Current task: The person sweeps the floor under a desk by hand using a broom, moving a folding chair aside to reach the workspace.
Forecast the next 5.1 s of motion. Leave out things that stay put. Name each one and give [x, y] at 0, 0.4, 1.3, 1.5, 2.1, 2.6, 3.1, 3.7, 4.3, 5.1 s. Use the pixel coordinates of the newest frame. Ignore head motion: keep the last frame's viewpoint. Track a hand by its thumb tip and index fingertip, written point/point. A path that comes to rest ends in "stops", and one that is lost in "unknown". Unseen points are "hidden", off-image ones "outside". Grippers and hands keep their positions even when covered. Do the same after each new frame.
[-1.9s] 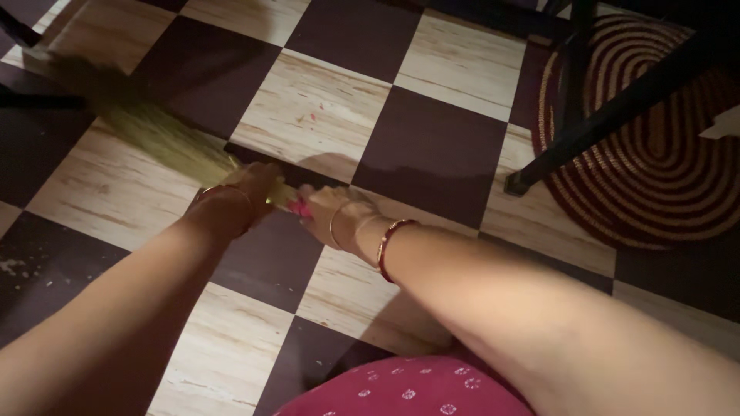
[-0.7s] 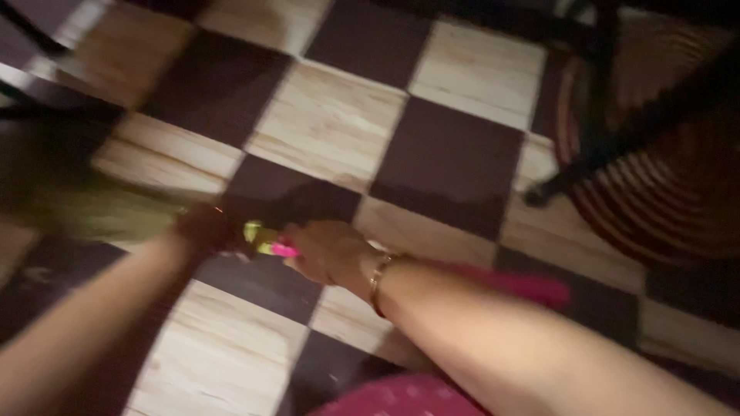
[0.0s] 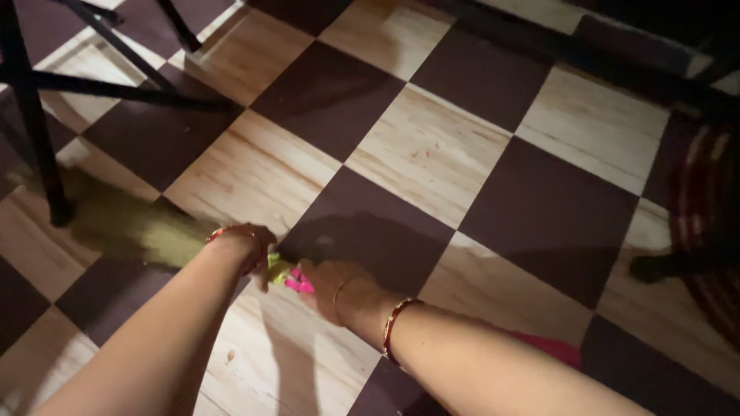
grass broom with pink handle: [197, 246] [182, 237] [226, 277] [224, 279] [216, 287] stops
black folding chair: [35, 79] [35, 79] [35, 79] [35, 79] [35, 79] [35, 79] [35, 79] outside outside outside
left hand: [255, 296]/[268, 258] [268, 249]/[256, 242] [238, 250]/[229, 227] [239, 254]/[234, 237] [165, 160]/[149, 149] [82, 131]/[34, 125] [5, 120]/outside outside outside outside
right hand: [301, 295]/[309, 278] [312, 288]/[310, 270] [280, 301]/[266, 271] [276, 303]/[263, 277] [210, 213]/[183, 168] [122, 179]/[80, 111] [53, 154]/outside outside outside outside

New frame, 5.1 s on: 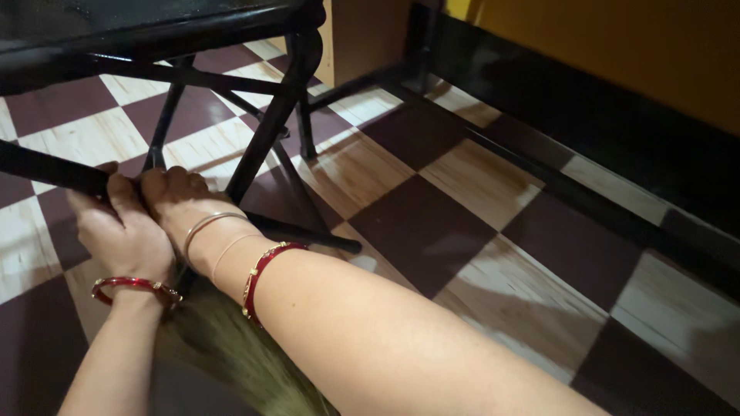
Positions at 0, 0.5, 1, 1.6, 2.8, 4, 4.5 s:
black folding chair: [162, 58] [224, 76] [176, 96] [210, 114] [328, 90] [328, 74] [332, 98]
left hand: [114, 181]/[106, 171] [214, 212]/[200, 200] [141, 266]/[123, 262] [135, 316]/[136, 300] [291, 214]/[221, 204] [321, 160]/[292, 168] [323, 162]/[285, 155]
right hand: [167, 209]/[158, 178] [235, 233]/[239, 214] [181, 289]/[177, 255] [196, 317]/[197, 292] [347, 270]/[340, 233] [331, 204]/[332, 183] [346, 214]/[353, 189]

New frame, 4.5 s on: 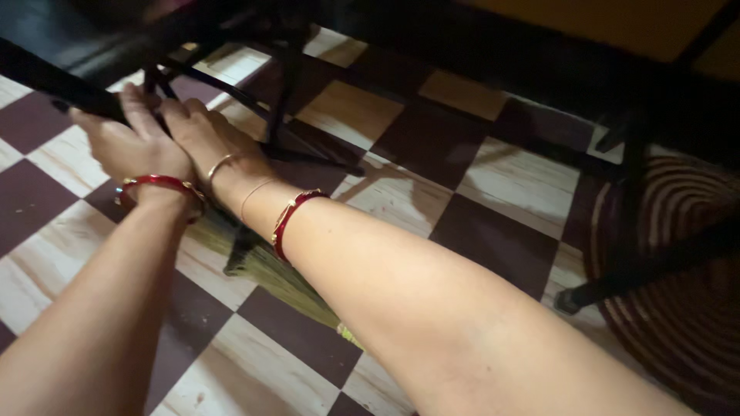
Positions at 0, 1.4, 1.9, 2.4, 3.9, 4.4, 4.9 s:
black folding chair: [145, 40] [175, 3] outside outside outside outside outside
left hand: [125, 91]/[93, 95] [186, 86]/[178, 93] [204, 73]/[187, 81] [217, 83]/[198, 89] [254, 46]/[103, 75] outside [180, 2]/[211, 4]
right hand: [173, 135]/[174, 113] [211, 127]/[208, 105] [225, 118]/[219, 86] [245, 144]/[238, 101] [254, 75]/[263, 43] [253, 53]/[254, 17] [220, 60]/outside

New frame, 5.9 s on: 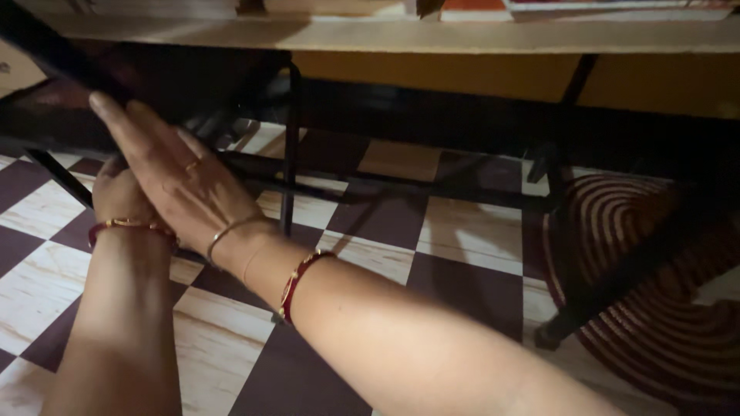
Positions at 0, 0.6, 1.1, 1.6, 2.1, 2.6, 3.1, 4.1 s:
grass broom with pink handle: [341, 332] [341, 332] [341, 332] [341, 332] [341, 332] [341, 332] [341, 332] [405, 322]
black folding chair: [156, 110] [170, 114] [169, 105] [145, 122] [288, 248] stops
left hand: [150, 138]/[147, 140] [171, 163]/[163, 153] [146, 134]/[165, 136] [153, 173]/[159, 167] [168, 212]/[179, 199] [226, 265]/[236, 256] [292, 311]/[288, 316] [347, 336]/[355, 339]
right hand: [166, 156]/[107, 108] [188, 158]/[135, 106] [200, 152]/[142, 100] [211, 193]/[159, 129] [204, 240]/[156, 189] [265, 309]/[235, 272] [321, 343]/[303, 313] [378, 374]/[365, 331]

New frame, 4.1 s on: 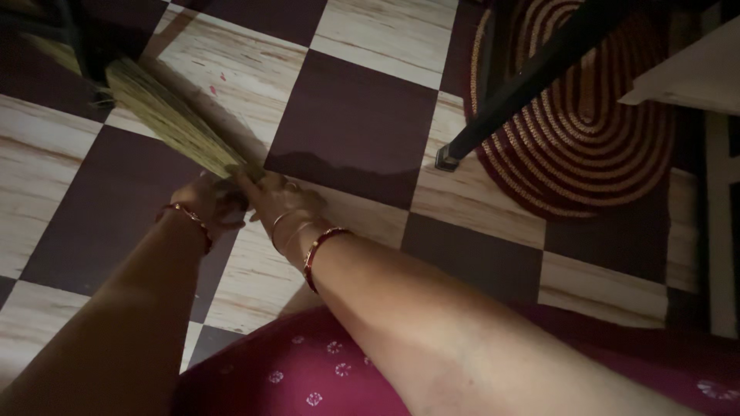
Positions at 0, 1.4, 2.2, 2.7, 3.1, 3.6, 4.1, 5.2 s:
grass broom with pink handle: [217, 156] [156, 242] [256, 237] [149, 277] [21, 262] hidden hidden hidden
left hand: [221, 172]/[236, 176] [255, 199]/[272, 222] [206, 173]/[214, 199] [194, 202]/[203, 228] [174, 220]/[182, 249] [17, 191]/[25, 203] outside outside
right hand: [260, 217]/[239, 166] [291, 264]/[292, 229] [274, 217]/[245, 184] [239, 270]/[213, 231] [252, 240]/[228, 243] [136, 239]/[128, 201] [86, 205]/[134, 238] outside

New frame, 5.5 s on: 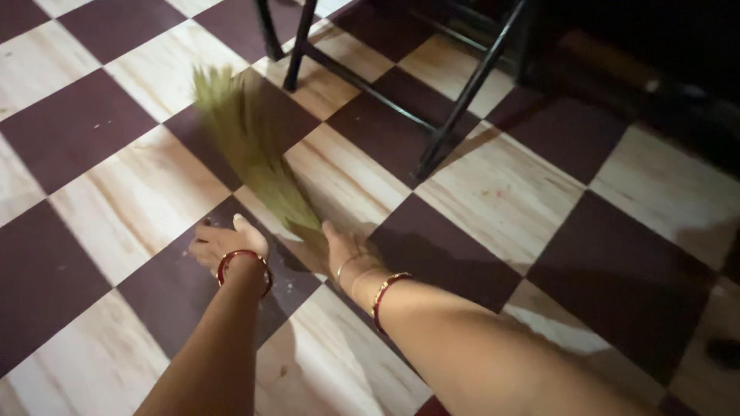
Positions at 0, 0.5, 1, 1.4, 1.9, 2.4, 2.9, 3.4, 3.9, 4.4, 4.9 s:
grass broom with pink handle: [295, 214] [275, 217] [252, 241] [271, 270] [261, 268] [275, 246] [271, 239] [276, 294] [239, 246] [253, 235] [258, 274]
left hand: [237, 223]/[198, 236] [210, 240]/[202, 245] [231, 230]/[215, 251] [234, 254]/[218, 281] [235, 247]/[223, 237] [235, 241]/[223, 219] [233, 240]/[217, 213] [231, 241]/[219, 213] [201, 219]/[177, 181] [225, 230]/[201, 201] [228, 229]/[208, 199]
right hand: [329, 235]/[327, 223] [308, 253]/[300, 217] [301, 270]/[282, 231] [306, 300]/[284, 254] [296, 282]/[279, 260] [315, 270]/[296, 237] [332, 252]/[296, 222] [338, 302]/[297, 274] [289, 278]/[249, 241] [306, 251]/[274, 223] [306, 286]/[269, 270]

